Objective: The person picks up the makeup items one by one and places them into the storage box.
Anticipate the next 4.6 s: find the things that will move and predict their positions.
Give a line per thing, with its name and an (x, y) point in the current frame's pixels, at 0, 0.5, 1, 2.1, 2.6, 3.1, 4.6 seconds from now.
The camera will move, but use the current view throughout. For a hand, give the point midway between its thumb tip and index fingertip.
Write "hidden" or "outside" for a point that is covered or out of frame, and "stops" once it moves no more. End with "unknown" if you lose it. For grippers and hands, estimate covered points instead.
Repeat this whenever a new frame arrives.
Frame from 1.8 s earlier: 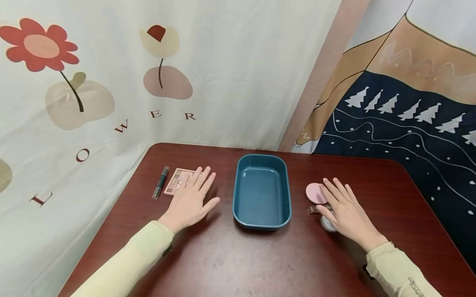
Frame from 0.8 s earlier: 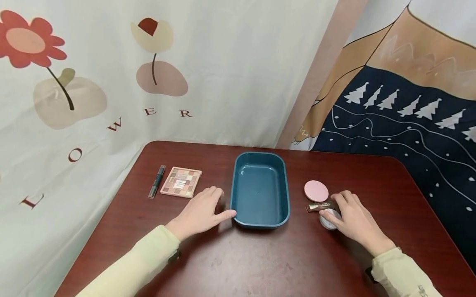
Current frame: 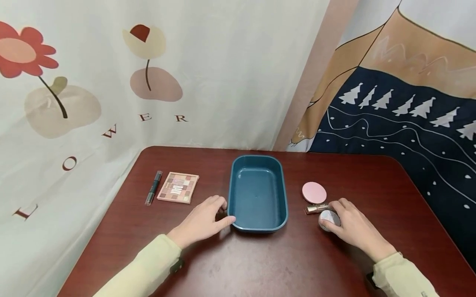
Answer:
small round silver-lidded jar: (329, 220) (329, 220) (329, 221) (326, 219) (325, 219) (323, 217) (310, 211)
right hand: (319, 216) (319, 217) (318, 219) (317, 220) (317, 218) (315, 217) (302, 212)

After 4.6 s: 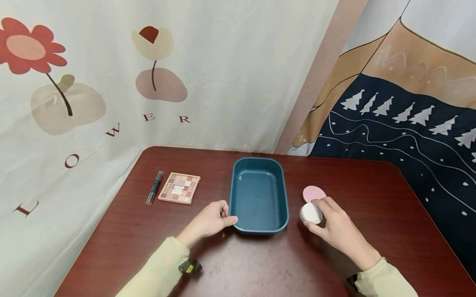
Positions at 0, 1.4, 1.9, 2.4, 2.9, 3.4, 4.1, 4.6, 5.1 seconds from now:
small round silver-lidded jar: (311, 214) (286, 207) (281, 207) (276, 205) (273, 207) (271, 209) (269, 213) (268, 217) (269, 218)
right hand: (303, 214) (277, 207) (271, 206) (267, 205) (264, 207) (260, 208) (258, 213) (258, 218) (258, 220)

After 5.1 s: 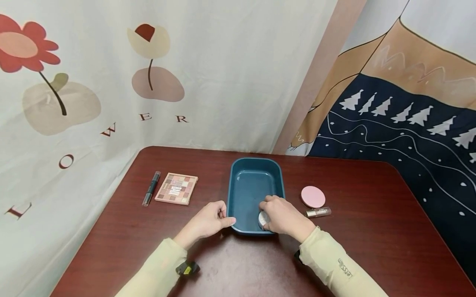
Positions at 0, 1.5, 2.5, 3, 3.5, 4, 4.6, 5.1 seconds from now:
right hand: (256, 221) (277, 202) (304, 204) (310, 208) (314, 212) (315, 214) (314, 216) (311, 213)

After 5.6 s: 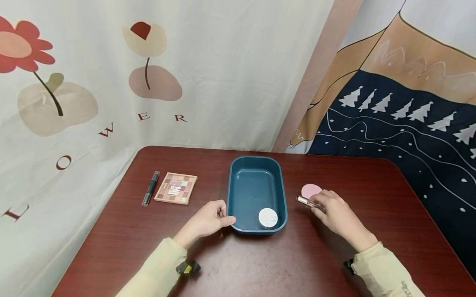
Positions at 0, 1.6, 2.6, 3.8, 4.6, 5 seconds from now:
metallic lipstick tube: (309, 203) (282, 195) (267, 196) (263, 202) stops
right hand: (306, 207) (279, 200) (262, 199) (258, 203) stops

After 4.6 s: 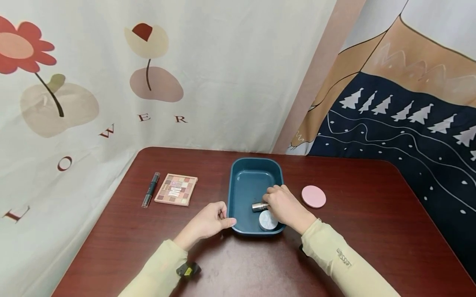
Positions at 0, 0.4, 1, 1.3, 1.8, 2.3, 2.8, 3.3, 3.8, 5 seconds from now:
right hand: (260, 204) (260, 204) (261, 204) (261, 204) (262, 197) (270, 190) (283, 187) (295, 189) (301, 193) (304, 195)

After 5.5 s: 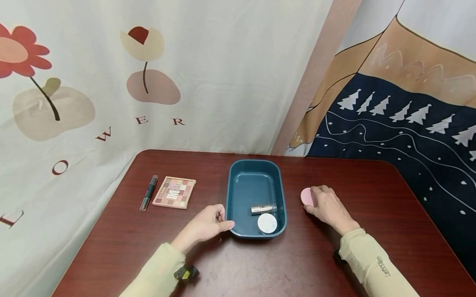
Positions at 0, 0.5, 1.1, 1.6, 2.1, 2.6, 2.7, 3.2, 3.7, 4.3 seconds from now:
round pink compact: (312, 197) (310, 195) (302, 192) (299, 190) (296, 189) (292, 188) (291, 188) (286, 188) (281, 189) (274, 188)
right hand: (303, 197) (301, 195) (294, 192) (290, 190) (288, 190) (284, 190) (283, 190) (278, 190) (272, 191) (266, 190)

